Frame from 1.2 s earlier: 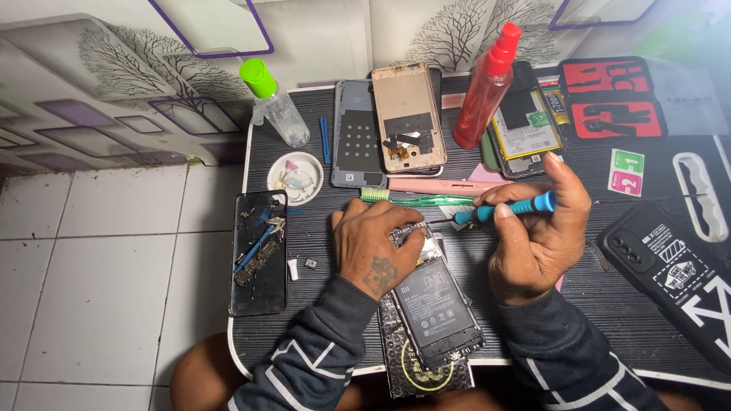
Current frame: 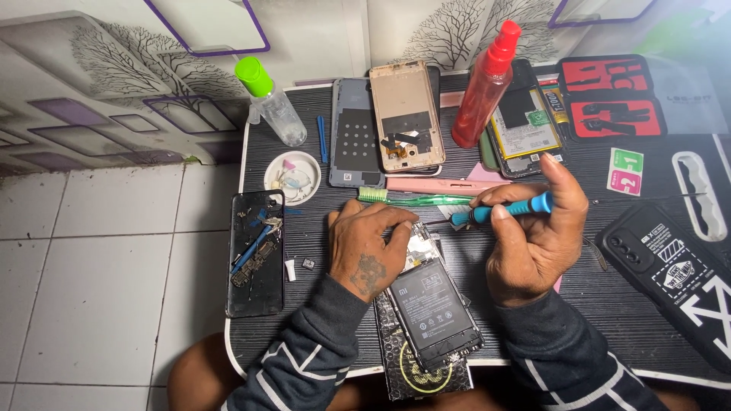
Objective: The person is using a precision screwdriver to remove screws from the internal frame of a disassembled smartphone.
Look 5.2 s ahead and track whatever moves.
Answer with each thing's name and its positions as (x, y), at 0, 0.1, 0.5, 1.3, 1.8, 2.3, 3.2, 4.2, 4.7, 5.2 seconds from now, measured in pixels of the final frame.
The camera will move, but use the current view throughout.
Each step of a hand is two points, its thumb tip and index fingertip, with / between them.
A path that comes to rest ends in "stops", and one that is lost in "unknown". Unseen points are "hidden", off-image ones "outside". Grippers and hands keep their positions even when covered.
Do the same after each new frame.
blue precision screwdriver: (500, 211) (501, 211) (508, 203) (517, 196) (522, 197) (520, 199) (498, 220) (492, 218) (492, 220) (489, 225)
left hand: (405, 225)/(416, 222) (406, 225)/(415, 222) (427, 260)/(416, 223) (441, 289)/(402, 232) (443, 298)/(405, 238) (441, 296)/(404, 235) (439, 286)/(406, 226) stops
right hand: (499, 206)/(550, 160) (499, 206)/(550, 160) (520, 198)/(576, 136) (536, 185)/(593, 125) (547, 184)/(602, 125) (547, 184)/(599, 125) (505, 220)/(570, 167) (497, 217)/(556, 163) (498, 221)/(552, 169) (494, 226)/(547, 175)

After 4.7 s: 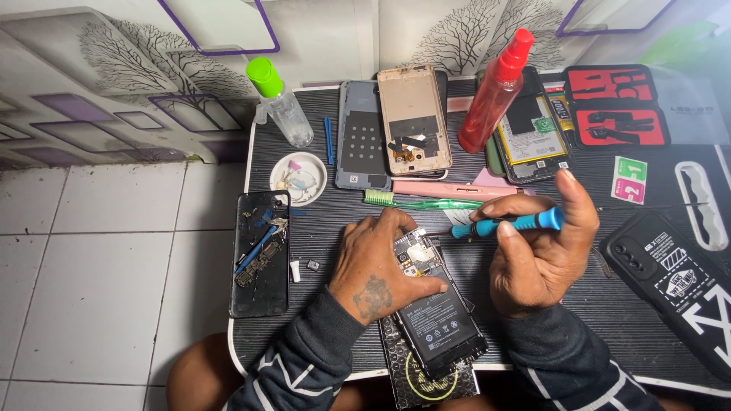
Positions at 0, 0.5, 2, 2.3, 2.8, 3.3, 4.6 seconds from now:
blue precision screwdriver: (501, 225) (498, 230) (506, 233) (505, 233) (500, 223) (496, 213) (490, 212)
left hand: (444, 290)/(411, 231) (443, 290)/(411, 230) (412, 235)/(411, 227) (410, 235)/(411, 228) (402, 238)/(412, 231) (403, 240)/(413, 232) (411, 239)/(413, 232)
right hand: (507, 226)/(563, 176) (503, 231)/(559, 182) (512, 233)/(584, 188) (509, 233)/(577, 188) (503, 214)/(568, 173) (495, 200)/(562, 160) (489, 200)/(545, 157)

